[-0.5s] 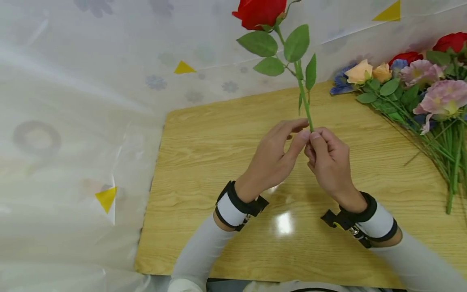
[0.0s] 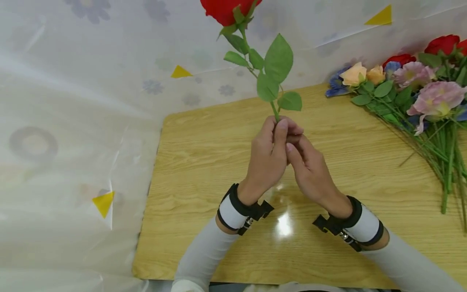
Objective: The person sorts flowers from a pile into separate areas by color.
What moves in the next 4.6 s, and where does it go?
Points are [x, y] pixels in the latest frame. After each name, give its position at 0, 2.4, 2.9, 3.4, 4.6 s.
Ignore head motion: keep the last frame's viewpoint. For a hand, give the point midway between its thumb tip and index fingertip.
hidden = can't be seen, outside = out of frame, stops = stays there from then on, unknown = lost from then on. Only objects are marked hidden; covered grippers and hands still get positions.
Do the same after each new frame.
red rose with light green leaves: [267, 84] [161, 157] stops
pink iris: [439, 111] hidden hidden [429, 34] [252, 77]
left hand: [291, 125] [162, 174] [165, 160] [237, 129] [274, 111]

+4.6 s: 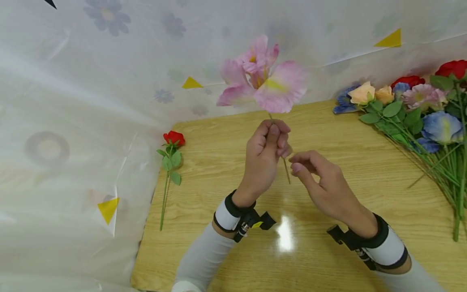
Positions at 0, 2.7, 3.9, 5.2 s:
pink iris: [267, 107] [206, 156] [207, 162] [207, 162]
red rose with dark green leaves: hidden [453, 91] [286, 100] [157, 144]
left hand: [284, 131] [202, 157] [307, 152] [165, 167]
right hand: [298, 165] [448, 166] [302, 177] unknown

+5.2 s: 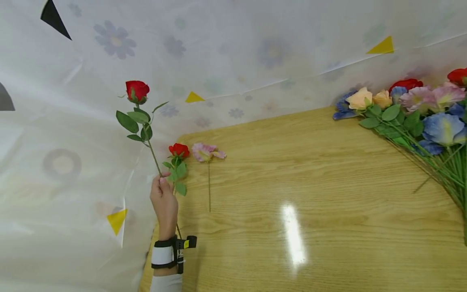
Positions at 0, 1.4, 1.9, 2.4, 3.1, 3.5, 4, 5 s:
red rose with dark green leaves: [152, 150] [172, 170] [172, 170] [179, 164] stops
large red rose: [460, 80] [460, 80] [457, 78] [454, 75] [301, 82] [283, 91] [264, 90] [174, 116]
left hand: [168, 176] [174, 190] [174, 185] [195, 162] [302, 145] [317, 142] [286, 139] [197, 154]

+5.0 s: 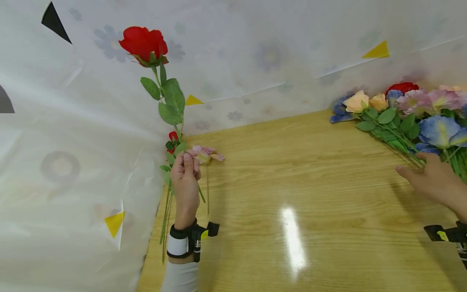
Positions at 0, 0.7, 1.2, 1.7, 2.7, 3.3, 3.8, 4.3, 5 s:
large red rose: [172, 118] [164, 152] [173, 164] [177, 170] [187, 173] stops
blue iris: hidden hidden hidden hidden [464, 78] [409, 80] [333, 91] [275, 116] [259, 117]
left hand: [195, 156] [178, 177] [179, 186] [175, 187] [181, 193] [191, 175] [233, 155] [294, 160] [287, 157]
right hand: [415, 159] [448, 163] unknown

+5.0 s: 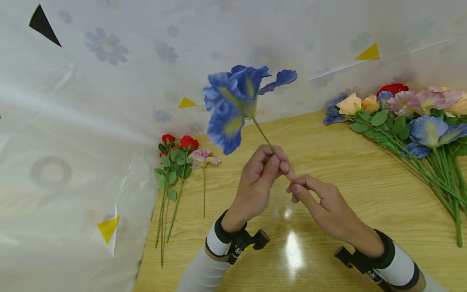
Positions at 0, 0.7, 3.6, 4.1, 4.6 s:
blue iris: [254, 120] [223, 133] [233, 166] stops
pink tulip: hidden hidden [403, 145] [410, 132] [419, 117]
left hand: [282, 160] [237, 157] [237, 178] [235, 177] [243, 171]
right hand: [297, 189] [410, 167] [453, 177] unknown

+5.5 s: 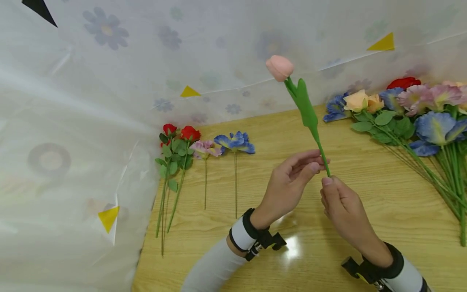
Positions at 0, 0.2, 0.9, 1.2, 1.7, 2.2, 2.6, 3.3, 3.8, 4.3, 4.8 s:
pink tulip: [311, 123] [308, 126] [270, 128] [259, 140] [258, 153] [261, 164] [262, 166] [263, 171] [263, 172] [266, 167] [266, 167]
peach rose: [382, 128] [382, 128] [382, 128] [382, 128] [382, 128] [382, 128] [401, 114] [426, 120] [395, 128] [374, 127] [323, 130]
left hand: [322, 160] [324, 160] [284, 156] [270, 161] [265, 167] [267, 173] [269, 175] [268, 181] [266, 181] [290, 171] [332, 158]
right hand: [330, 193] [324, 195] [367, 159] [425, 158] [433, 169] [441, 167] [449, 162] [431, 161] [400, 169] [379, 171] [340, 184]

